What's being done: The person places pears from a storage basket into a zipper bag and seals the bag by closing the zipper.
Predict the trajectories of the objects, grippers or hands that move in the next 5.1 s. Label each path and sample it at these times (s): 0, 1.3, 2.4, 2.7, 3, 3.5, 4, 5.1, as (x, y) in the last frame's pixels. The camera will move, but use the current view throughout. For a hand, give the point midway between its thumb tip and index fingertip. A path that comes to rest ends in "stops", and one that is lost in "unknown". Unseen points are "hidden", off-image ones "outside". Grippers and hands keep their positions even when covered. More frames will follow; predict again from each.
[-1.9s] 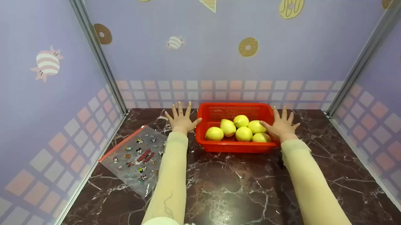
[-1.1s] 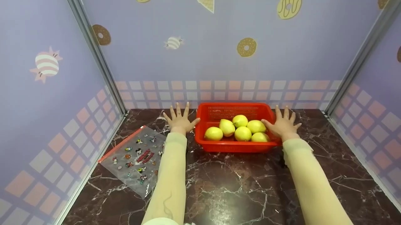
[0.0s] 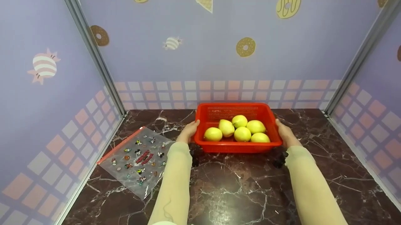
red plastic basket: (236, 128) (237, 140) (238, 149) stops
clear printed zipper bag: (138, 161) (138, 161) (138, 161) (138, 161) (138, 161) (140, 157) (144, 160) (145, 155)
left hand: (198, 117) (194, 132) (192, 142) (190, 141) (173, 134) (154, 139) (154, 142) (165, 147)
right hand: (270, 120) (275, 133) (277, 144) stops

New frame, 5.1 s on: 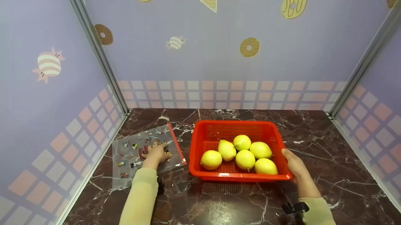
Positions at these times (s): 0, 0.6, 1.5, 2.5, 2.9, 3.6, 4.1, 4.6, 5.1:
clear printed zipper bag: (147, 154) (148, 154) (151, 155) (168, 146) (176, 146) (182, 147) (182, 141) (185, 146) (184, 146)
left hand: (167, 146) (173, 147) (176, 148) (183, 131) (190, 132) (185, 136) (165, 132) (181, 131) (180, 130)
right hand: (279, 146) (278, 145) (278, 145) (228, 132) (194, 133) (196, 138) (211, 137) (207, 136) (214, 130)

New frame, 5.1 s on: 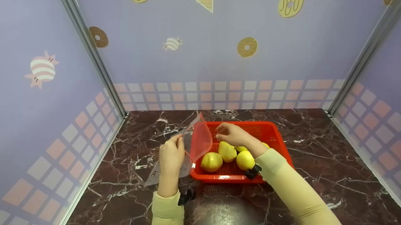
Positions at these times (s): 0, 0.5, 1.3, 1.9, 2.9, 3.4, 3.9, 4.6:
yellow pear: (227, 152) (227, 152) (225, 152) (225, 153) (226, 143) (228, 141) (224, 139) (211, 138)
right hand: (214, 132) (216, 147) (218, 150) (219, 153) (220, 141) (221, 138) (217, 134) (205, 133)

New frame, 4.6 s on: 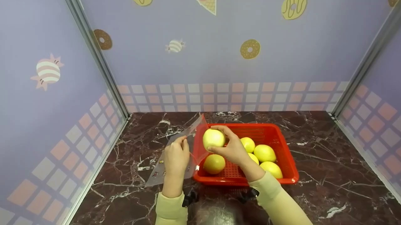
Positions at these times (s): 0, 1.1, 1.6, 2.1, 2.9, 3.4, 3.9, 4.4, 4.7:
yellow pear: (214, 140) (198, 148) (196, 149) (193, 148) (189, 151) (160, 170) stops
right hand: (207, 135) (192, 147) (190, 147) (190, 146) (206, 138) (229, 138) (234, 147) (236, 157) (236, 160)

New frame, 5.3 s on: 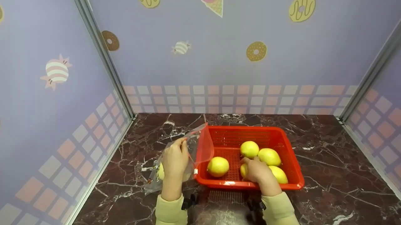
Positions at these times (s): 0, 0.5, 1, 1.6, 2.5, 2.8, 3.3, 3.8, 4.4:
yellow pear: (247, 169) (245, 169) (243, 166) (242, 160) (242, 154) (241, 152) (237, 150) (231, 147) (221, 143)
right hand: (240, 169) (238, 168) (236, 164) (235, 157) (235, 150) (235, 148) (231, 145) (225, 143) (214, 139)

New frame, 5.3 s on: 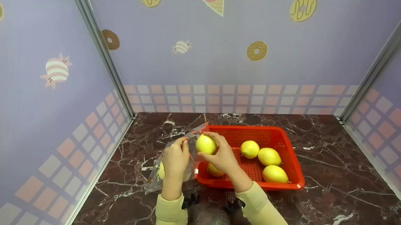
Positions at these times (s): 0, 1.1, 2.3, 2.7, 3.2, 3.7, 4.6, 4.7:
right hand: (199, 141) (196, 142) (206, 138) (212, 133) (222, 137) (221, 151) (213, 166) (213, 168)

